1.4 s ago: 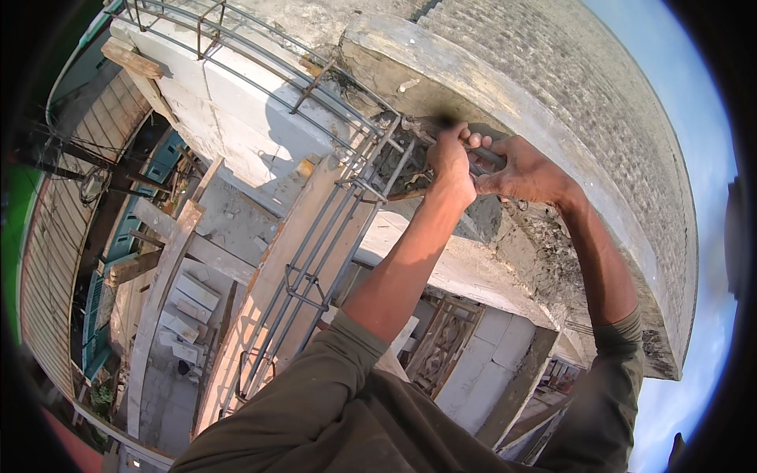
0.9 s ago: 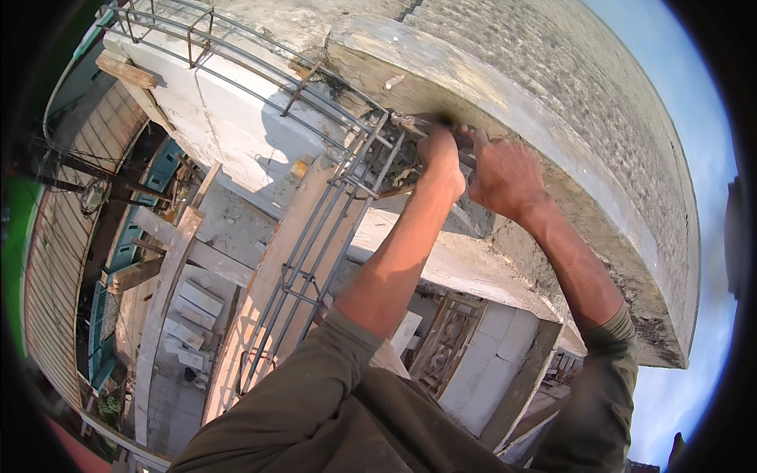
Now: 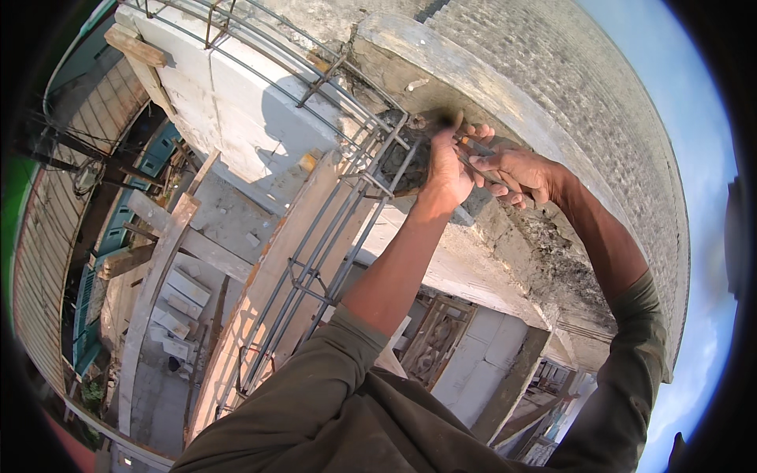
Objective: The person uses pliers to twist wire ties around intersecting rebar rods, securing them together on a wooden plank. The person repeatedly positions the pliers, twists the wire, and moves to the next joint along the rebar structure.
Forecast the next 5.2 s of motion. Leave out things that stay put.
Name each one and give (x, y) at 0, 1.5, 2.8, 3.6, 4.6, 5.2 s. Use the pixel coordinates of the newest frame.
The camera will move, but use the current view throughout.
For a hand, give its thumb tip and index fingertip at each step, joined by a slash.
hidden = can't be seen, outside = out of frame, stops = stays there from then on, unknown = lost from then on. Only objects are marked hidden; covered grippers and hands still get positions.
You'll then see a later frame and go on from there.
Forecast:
metal pliers with orange and gray handles: (477, 162) (478, 170) (469, 212) (495, 217) stops
short thin wire tie: hidden hidden (517, 298) (458, 245) (377, 127) (396, 131)
left hand: (453, 111)/(465, 125) (487, 143)/(487, 155) (479, 202)/(472, 195) (479, 215)/(472, 224) (362, 132)/(366, 134) (372, 117)/(350, 113)
right hand: (478, 162)/(473, 174) (480, 205)/(487, 218) (511, 307)/(504, 299) (450, 262)/(436, 254) (395, 130)/(400, 127) (413, 150)/(412, 150)

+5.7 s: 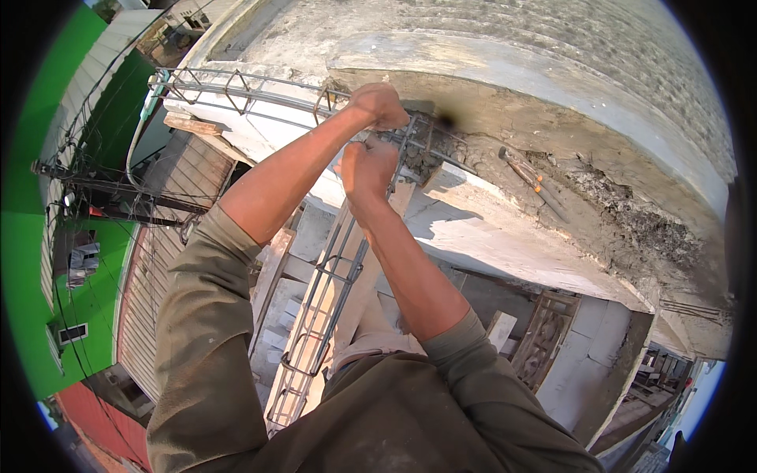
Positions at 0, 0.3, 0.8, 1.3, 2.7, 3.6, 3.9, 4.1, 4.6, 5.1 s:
metal pliers with orange and gray handles: (533, 184) (533, 184) (533, 184) hidden (531, 178) (411, 102) (390, 95) (392, 95) (432, 115) (432, 119)
left hand: (400, 126)/(374, 126) (378, 131)/(364, 141) (381, 132)/(384, 135) (372, 135)/(375, 130) (408, 124)/(415, 141) (445, 145)/(435, 124) (444, 134)/(440, 118) (447, 132)/(442, 117) (389, 114)/(440, 92) (391, 96)/(415, 84)
right hand: (356, 151)/(351, 152) (357, 142)/(354, 140) (380, 110)/(388, 111) (367, 106)/(385, 116) (550, 203)/(549, 181) (443, 93)/(415, 96) (409, 90)/(398, 97) (413, 98)/(399, 95) (446, 135)/(452, 130) (475, 117)/(474, 104)

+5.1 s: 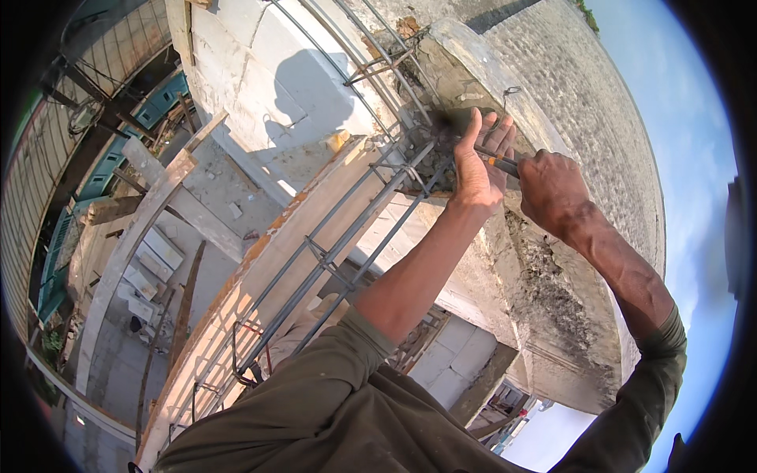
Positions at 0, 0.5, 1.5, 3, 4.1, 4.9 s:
metal pliers with orange and gray handles: (488, 157) (502, 142) (496, 163) (502, 162) (507, 173) (477, 261)
left hand: (472, 112)/(492, 117) (485, 116)/(480, 130) (474, 117)/(490, 131) (480, 118)/(486, 131) (491, 133)/(500, 147) (464, 238)/(455, 240)
right hand: (529, 186)/(535, 176) (538, 159)/(534, 135) (529, 209)/(522, 198) (516, 190)/(526, 188) (519, 197)/(525, 210) (477, 278)/(468, 267)

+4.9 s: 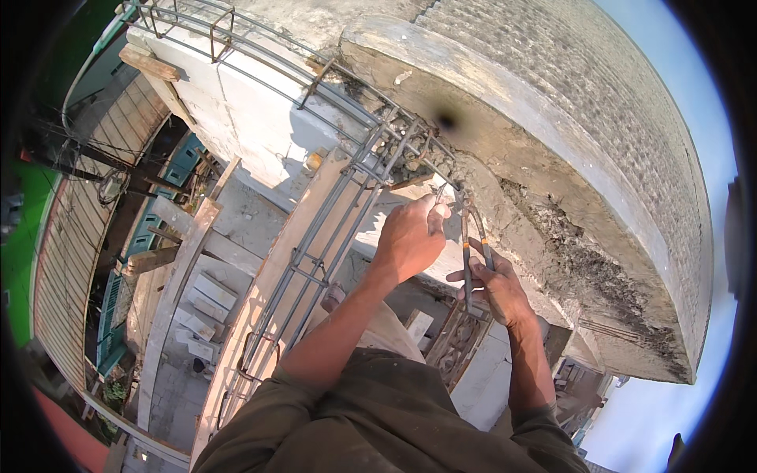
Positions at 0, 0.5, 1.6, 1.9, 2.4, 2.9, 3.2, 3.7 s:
metal pliers with orange and gray handles: (474, 241) (354, 175) (370, 221) (528, 280) (572, 282) (551, 431) (468, 464) (497, 442)
bundle of thin tie wires: hidden hidden hidden hidden hidden (558, 406) (475, 456) (519, 458)
left hand: (441, 219)/(439, 224) (279, 244)/(295, 241) (301, 218)/(283, 221) (305, 211)/(285, 221) (294, 195)/(264, 203) (287, 189)/(256, 192) (335, 198)/(308, 187) (382, 190)/(371, 174)
right hand: (474, 259)/(469, 250) (371, 217)/(379, 202) (391, 233)/(406, 223) (516, 276)/(508, 286) (560, 274)/(554, 283) (553, 415)/(549, 409) (471, 450)/(467, 447) (492, 442)/(496, 445)

